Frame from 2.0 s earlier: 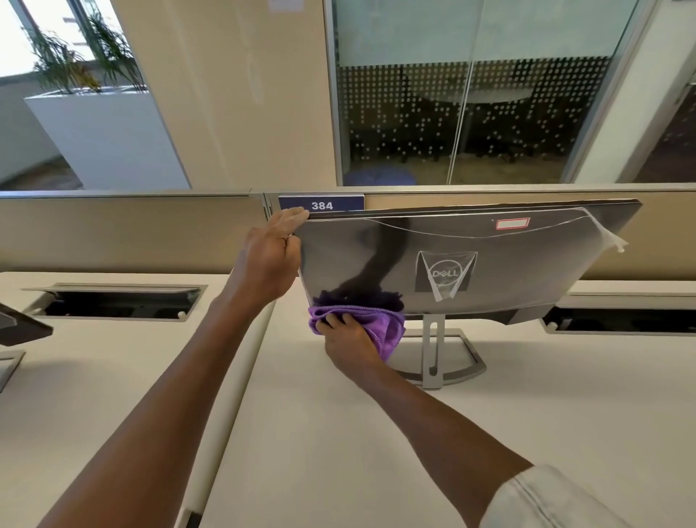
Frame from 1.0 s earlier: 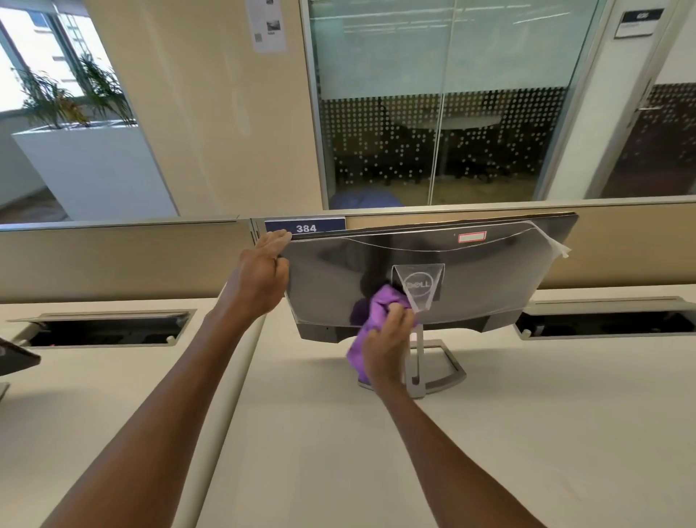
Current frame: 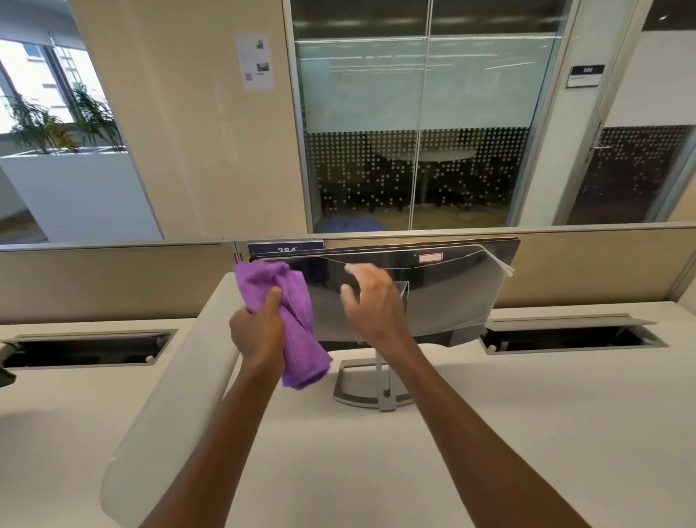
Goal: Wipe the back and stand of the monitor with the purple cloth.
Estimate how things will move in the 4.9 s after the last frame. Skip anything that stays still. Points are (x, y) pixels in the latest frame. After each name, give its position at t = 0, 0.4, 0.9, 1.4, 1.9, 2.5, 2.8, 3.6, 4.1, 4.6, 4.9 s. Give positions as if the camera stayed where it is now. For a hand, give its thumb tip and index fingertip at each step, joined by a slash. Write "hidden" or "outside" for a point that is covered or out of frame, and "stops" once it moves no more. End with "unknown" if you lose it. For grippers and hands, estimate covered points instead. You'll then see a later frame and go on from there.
purple cloth: (287, 321) (301, 250) (252, 272) (264, 309) (281, 358) (285, 343) (295, 359) (275, 342) (358, 360) (363, 363) (325, 362)
left hand: (275, 287)/(276, 305) (321, 251)/(329, 218) (273, 271)/(279, 244) (255, 294)/(258, 294) (272, 350)/(278, 340) (270, 337)/(273, 323) (281, 344)/(286, 338) (290, 352)/(273, 343) (362, 351)/(354, 343) (362, 353)/(365, 343) (314, 361)/(312, 348)
right hand: (346, 285)/(348, 265) (366, 279)/(376, 243) (367, 283)/(375, 245) (368, 285)/(377, 245) (367, 286)/(377, 246) (369, 290)/(378, 247) stops

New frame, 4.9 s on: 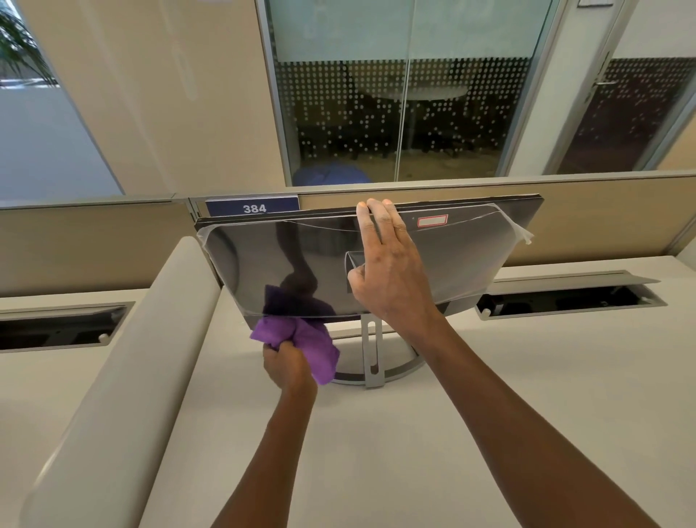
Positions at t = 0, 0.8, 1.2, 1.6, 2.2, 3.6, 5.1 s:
purple cloth: (302, 343) (388, 358) (415, 365) (390, 386) (385, 388) (437, 365) (328, 370)
left hand: (290, 342)/(287, 327) (371, 310)/(387, 324) (353, 209)/(351, 194) (348, 218)/(346, 198) (351, 223)/(345, 196) (356, 227)/(344, 197) (355, 230)/(344, 197)
right hand: (357, 267)/(365, 207) (382, 339)/(382, 327) (422, 348)/(422, 341) (386, 386)/(382, 383) (364, 386)/(363, 371) (422, 366)/(414, 349) (321, 375)/(320, 354)

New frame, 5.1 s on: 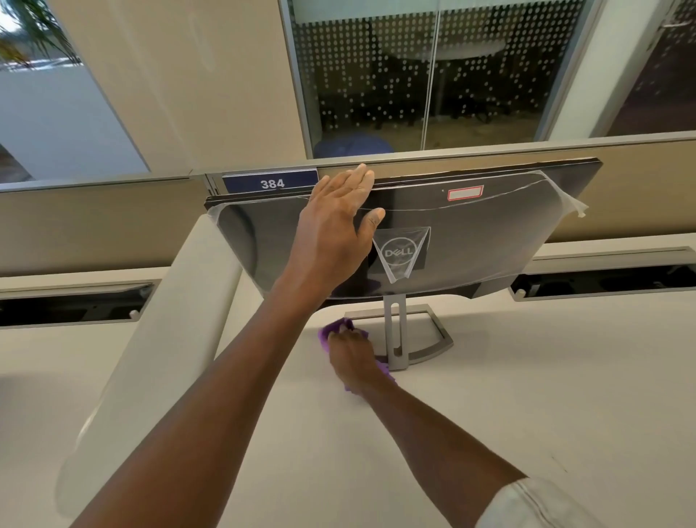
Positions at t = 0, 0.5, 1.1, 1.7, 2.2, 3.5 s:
purple cloth: (350, 352) (353, 366) (445, 367) (427, 424) (443, 424) (548, 497)
left hand: (378, 206)/(366, 168) (379, 205)/(367, 168) (382, 206)/(368, 165) (389, 226)/(368, 168) (406, 362)/(375, 339) (476, 413)/(447, 396)
right hand: (343, 356)/(342, 335) (346, 367)/(349, 358) (448, 361)/(440, 363) (428, 392)/(427, 389) (455, 405)/(447, 393) (529, 508)/(528, 461)

